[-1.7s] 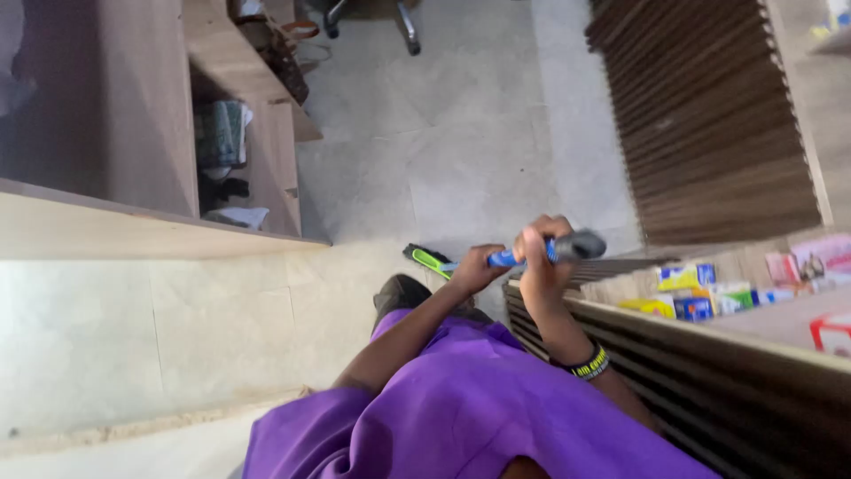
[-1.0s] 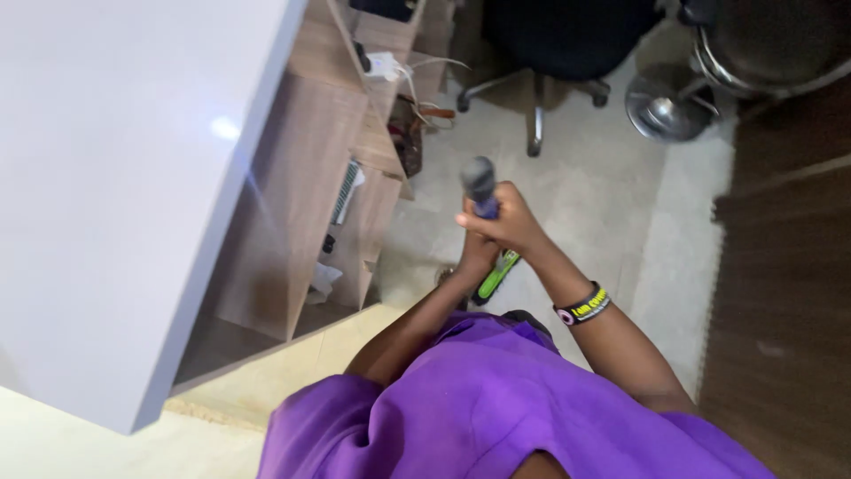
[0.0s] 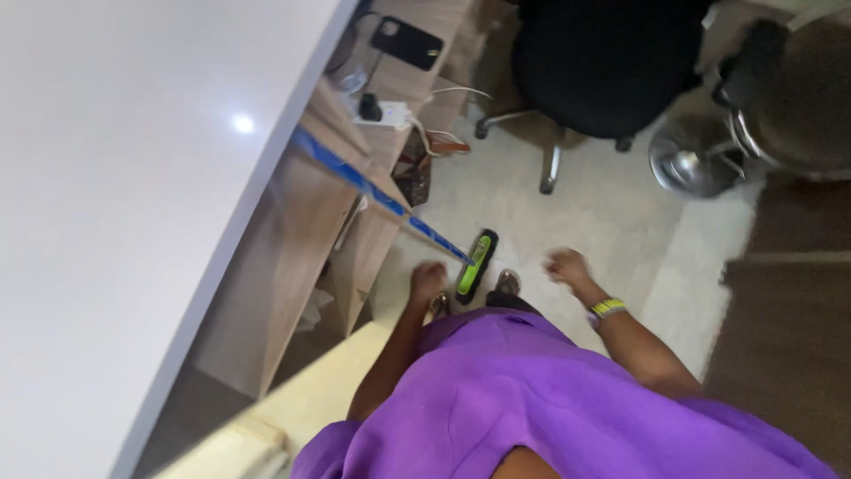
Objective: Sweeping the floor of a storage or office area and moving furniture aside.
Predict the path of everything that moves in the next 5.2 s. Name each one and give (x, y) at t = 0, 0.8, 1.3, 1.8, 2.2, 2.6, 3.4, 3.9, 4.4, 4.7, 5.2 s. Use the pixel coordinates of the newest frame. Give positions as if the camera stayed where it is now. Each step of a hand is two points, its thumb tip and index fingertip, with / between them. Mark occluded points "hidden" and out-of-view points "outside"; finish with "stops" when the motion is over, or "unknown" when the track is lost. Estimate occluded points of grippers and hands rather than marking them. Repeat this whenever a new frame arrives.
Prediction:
round bar stool with chrome frame: (791, 113) (791, 113) (791, 113) (791, 113) (791, 113) (801, 99) (800, 132) (771, 181) (780, 308) (792, 365) (836, 445)
left hand: (444, 262)/(444, 263) (850, 296)/outside outside outside outside outside outside outside/(824, 167) outside/(833, 326) (848, 428)/(829, 412) outside
right hand: (545, 258)/(543, 258) outside/(815, 221) outside outside outside outside outside outside outside outside outside

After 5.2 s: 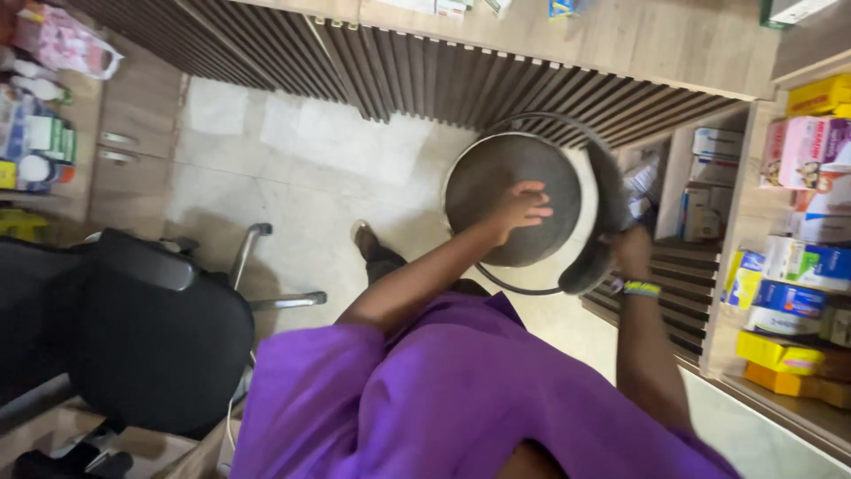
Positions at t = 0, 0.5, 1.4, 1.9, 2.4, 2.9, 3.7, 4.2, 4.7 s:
round bar stool with chrome frame: (513, 200) (548, 202) (545, 193) stops
black office chair: (153, 343) (153, 343) (153, 343) (154, 332) (155, 331) (179, 326) (207, 298) (227, 260) (246, 254)
left hand: (539, 198)/(541, 187) (426, 215)/(431, 211) (136, 324)/(145, 314) (127, 281)/(114, 294) (119, 264)/(87, 292) (169, 264)/(131, 289) (275, 318)/(222, 331) (318, 267)/(269, 276) (347, 316)/(291, 308)
right hand: (600, 237)/(615, 233) (656, 229)/(678, 229) (184, 261)/(178, 252) (92, 266)/(98, 252) (82, 254)/(105, 251) (115, 255)/(137, 253) (242, 269)/(254, 267) (274, 222)/(285, 231) (320, 251)/(326, 252)

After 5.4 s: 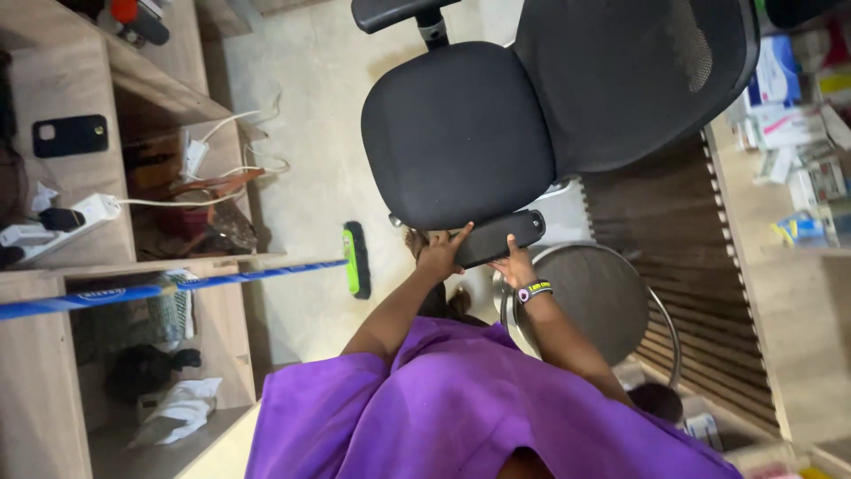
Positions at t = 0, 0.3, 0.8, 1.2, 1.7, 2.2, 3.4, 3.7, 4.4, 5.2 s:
blue-handled broom with green head: (199, 283) (199, 283) (199, 283) (199, 283) (164, 271) (308, 223) (354, 6) outside outside outside
black office chair: (463, 133) (473, 165) (483, 181) (477, 252) stops
left hand: (462, 275)/(470, 221) (476, 321)/(487, 272) (413, 304)/(404, 283) (125, 335)/(107, 330) (21, 318)/outside (228, 223)/(223, 218) outside outside outside outside
right hand: (510, 235)/(500, 238) (527, 282)/(520, 279) (495, 291)/(520, 283) (91, 304)/(81, 297) outside outside outside outside outside outside

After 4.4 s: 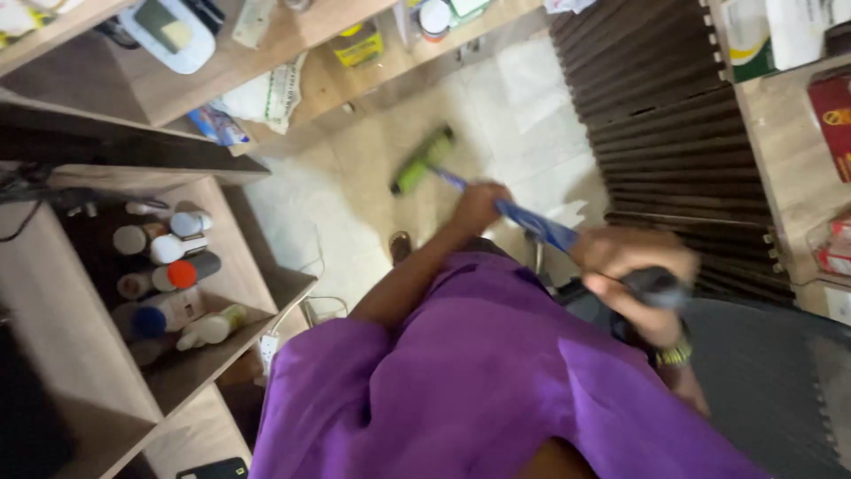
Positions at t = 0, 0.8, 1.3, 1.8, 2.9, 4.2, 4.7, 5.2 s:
blue-handled broom with green head: (508, 210) (576, 163) (612, 188) (598, 144) (577, 275) (518, 267) (437, 339) (507, 198)
left hand: (505, 204)/(502, 203) (585, 163)/(584, 156) (620, 176)/(627, 173) (651, 116)/(649, 114) (618, 270)/(611, 262) (529, 262)/(536, 261) (445, 341)/(448, 334) (526, 199)/(527, 196)
right hand: (581, 275)/(596, 282) (748, 201)/(755, 212) outside (812, 94)/(815, 112) outside/(850, 347) (537, 356)/(529, 375) (462, 457)/(452, 467) (492, 289)/(492, 304)

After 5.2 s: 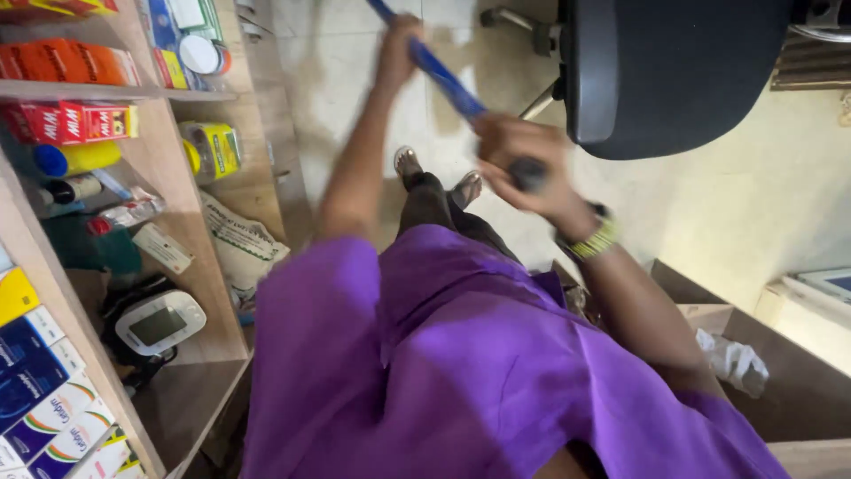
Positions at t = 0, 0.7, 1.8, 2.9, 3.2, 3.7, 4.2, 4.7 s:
blue-handled broom with green head: (420, 55) (558, 187) (563, 231) (525, 307) (590, 307) (674, 275) (719, 339) (629, 389)
left hand: (423, 37)/(420, 34) (553, 191)/(557, 177) (540, 196)/(536, 190) (487, 253)/(485, 248) (553, 262)/(550, 260) (625, 212)/(614, 214) (680, 263)/(665, 265) (582, 304)/(574, 311)
right hand: (483, 170)/(502, 176) (753, 315)/(754, 316) (784, 305)/(795, 305) (664, 388)/(675, 383) (746, 375)/(774, 370) outside outside outside

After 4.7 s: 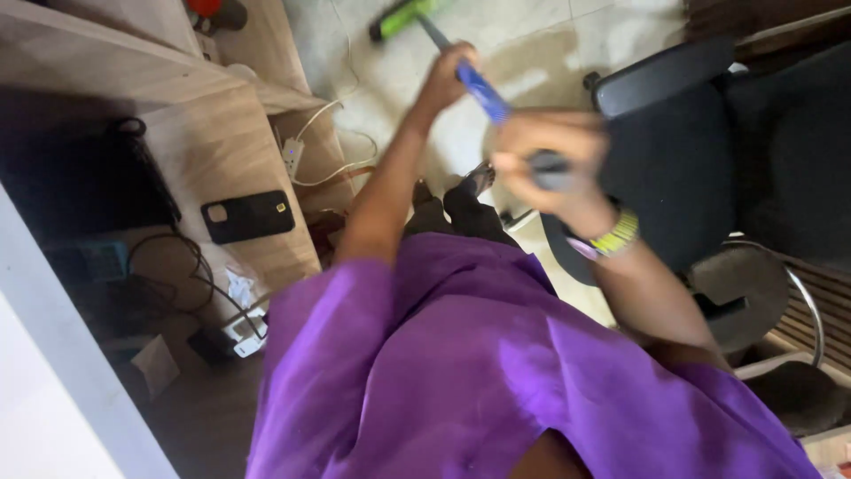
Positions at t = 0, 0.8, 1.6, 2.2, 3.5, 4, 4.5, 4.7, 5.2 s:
blue-handled broom with green head: (468, 75) (483, 138) (636, 172) outside outside outside (672, 19) outside outside
left hand: (483, 83)/(472, 74) (493, 134)/(485, 130) (598, 186)/(597, 172) outside outside outside (622, 69)/(609, 63) outside outside
right hand: (504, 156)/(521, 164) (556, 250)/(572, 255) outside outside outside outside outside outside outside

